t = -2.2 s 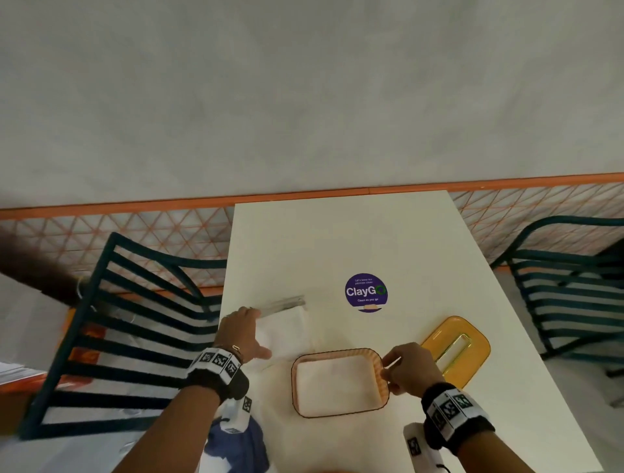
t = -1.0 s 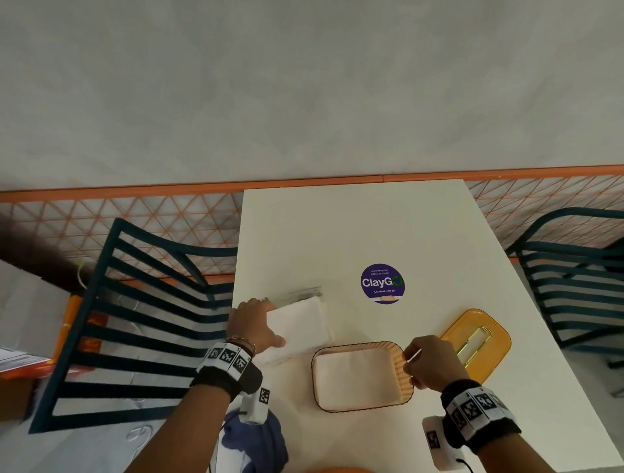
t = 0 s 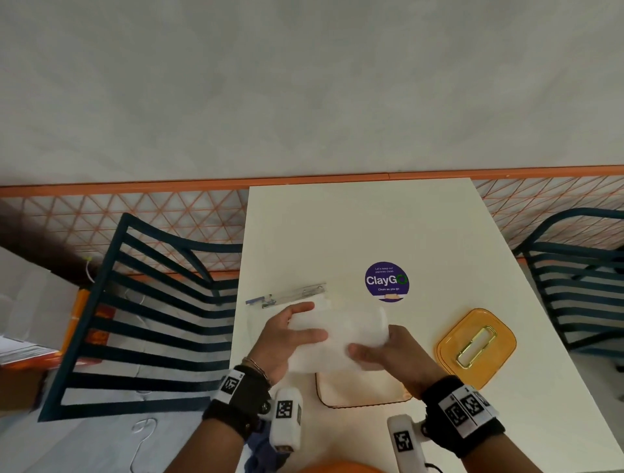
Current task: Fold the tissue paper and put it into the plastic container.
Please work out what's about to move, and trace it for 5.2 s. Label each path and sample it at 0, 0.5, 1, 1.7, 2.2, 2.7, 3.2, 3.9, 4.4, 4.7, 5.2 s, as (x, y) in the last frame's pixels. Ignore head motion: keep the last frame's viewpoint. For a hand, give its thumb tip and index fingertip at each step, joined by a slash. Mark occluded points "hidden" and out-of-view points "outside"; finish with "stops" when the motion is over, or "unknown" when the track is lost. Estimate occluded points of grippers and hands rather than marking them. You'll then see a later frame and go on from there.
white tissue paper: (337, 337) (351, 344) (290, 292) (287, 306) (362, 374) (363, 375) (364, 371) (364, 367) (350, 375) stops
white tissue paper: hidden (293, 322) (293, 322) (293, 322) (293, 322) (293, 322) (293, 322) (293, 322) (293, 322) (299, 320) (292, 309)
left hand: (327, 339)/(316, 310) (335, 352)/(324, 326) (297, 294)/(287, 287) (296, 303)/(292, 295) (331, 363)/(325, 351) (329, 373)/(326, 371) (329, 369)/(327, 354) (350, 363)/(352, 351) (296, 332)/(286, 296) (293, 326)/(287, 298) (288, 313)/(287, 297)
right hand: (348, 349)/(350, 334) (369, 339)/(368, 330) (293, 294)/(294, 275) (297, 310)/(303, 295) (382, 365)/(382, 351) (385, 351)/(374, 346) (384, 361)/(375, 341) (378, 358)/(369, 342) (401, 350)/(395, 340) (403, 352)/(399, 340) (322, 340)/(336, 294)

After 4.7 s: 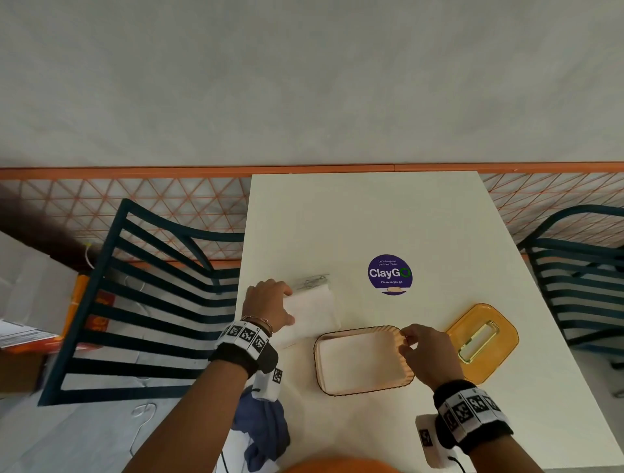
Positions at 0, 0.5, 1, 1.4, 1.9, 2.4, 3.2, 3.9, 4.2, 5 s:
white tissue paper: (302, 311) (298, 299) (291, 301) (349, 337) (364, 359) (369, 360) (354, 360) stops
white tissue paper: hidden hidden hidden (289, 309) (289, 309) (289, 309) (289, 309) (299, 315) (304, 306) (278, 301)
left hand: (295, 317)/(290, 289) (291, 304)/(290, 287) (297, 316)/(289, 300) (320, 333)/(316, 323) (338, 361)/(323, 333) (352, 358)/(352, 348) (303, 328)/(286, 290) (295, 321)/(291, 304) (296, 309)/(295, 298) (261, 308)/(274, 296)
right hand: (406, 345)/(402, 333) (325, 332)/(340, 286) (299, 293)/(300, 289) (376, 339)/(373, 330) (389, 350)/(397, 352) (404, 350)/(408, 334) (418, 344)/(413, 344) (408, 338)/(411, 324) (341, 326)/(352, 287) (312, 288)/(303, 301)

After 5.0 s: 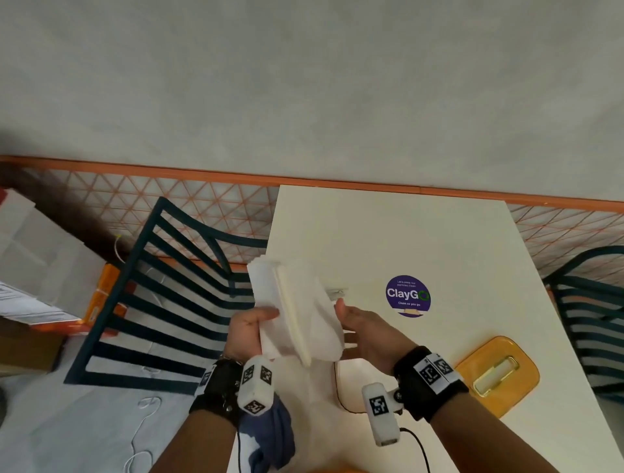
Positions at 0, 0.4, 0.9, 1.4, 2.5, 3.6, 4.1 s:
white tissue paper: (295, 310) (307, 327) (321, 331) (316, 316) (318, 316) (395, 382) (413, 385)
left hand: (283, 314)/(296, 305) (301, 311)/(310, 310) (332, 317)/(325, 315) (329, 326)/(304, 300) (317, 331)/(309, 310) (356, 372)/(352, 349) (378, 394)/(383, 377)
right hand: (334, 301)/(323, 312) (336, 291)/(316, 311) (357, 287)/(319, 306) (326, 329)/(322, 316) (327, 309)/(327, 306) (411, 372)/(416, 365) (430, 378)/(432, 367)

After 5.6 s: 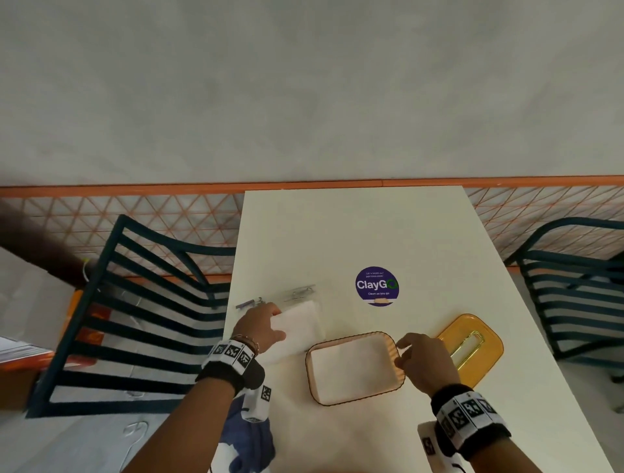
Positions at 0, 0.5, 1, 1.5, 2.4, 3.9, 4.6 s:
white tissue paper: (291, 329) (277, 318) (285, 321) (349, 364) (361, 366) (349, 370) (349, 370)
left hand: (286, 333)/(280, 312) (272, 317)/(270, 298) (287, 334)/(279, 313) (334, 355)/(322, 337) (343, 373)/(353, 354) (288, 342)/(275, 305) (292, 338)/(277, 311)
right hand: (397, 359)/(398, 347) (290, 329)/(305, 280) (291, 309)/(288, 305) (377, 354)/(383, 354) (384, 351)/(381, 339) (403, 354)/(392, 342) (403, 354)/(395, 342)

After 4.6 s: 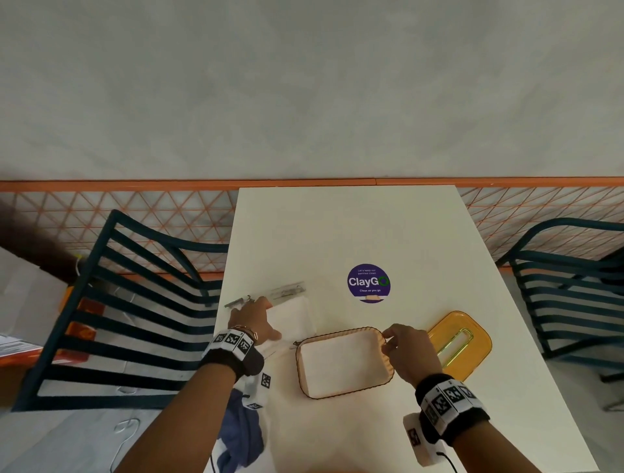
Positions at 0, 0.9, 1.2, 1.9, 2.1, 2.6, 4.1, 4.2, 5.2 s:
white tissue paper: (282, 322) (270, 313) (294, 317) (341, 359) (339, 361) (343, 359) (309, 358) stops
left hand: (283, 334)/(268, 307) (278, 329)/(271, 311) (305, 323)/(304, 303) (318, 353)/(304, 327) (315, 356)/(302, 328) (326, 357)/(329, 332) (282, 343)/(271, 306) (283, 344)/(271, 307) (288, 331)/(278, 326)
right hand: (392, 349)/(384, 338) (321, 335)/(325, 306) (297, 324)/(308, 284) (368, 351)/(374, 355) (367, 355)/(377, 357) (377, 363)/(368, 337) (397, 353)/(383, 336) (397, 353)/(382, 337) (359, 329)/(362, 306)

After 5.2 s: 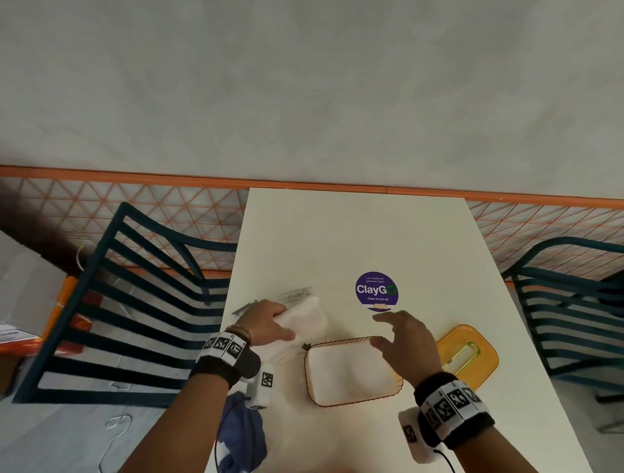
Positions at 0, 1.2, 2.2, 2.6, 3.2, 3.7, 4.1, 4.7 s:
white tissue paper: (295, 323) (265, 310) (274, 315) (302, 289) (351, 370) stops
left hand: (297, 335)/(287, 330) (280, 312)/(278, 299) (281, 329)/(275, 309) (282, 308)/(279, 297) (322, 365)/(315, 332) (327, 368)/(320, 335) (326, 387)/(322, 368) (286, 331)/(279, 306)
right hand: (371, 338)/(373, 314) (283, 319)/(282, 301) (287, 316)/(279, 308) (333, 283)/(325, 279) (381, 357)/(384, 357) (385, 359)/(385, 351) (379, 373)/(365, 347) (397, 353)/(388, 339)

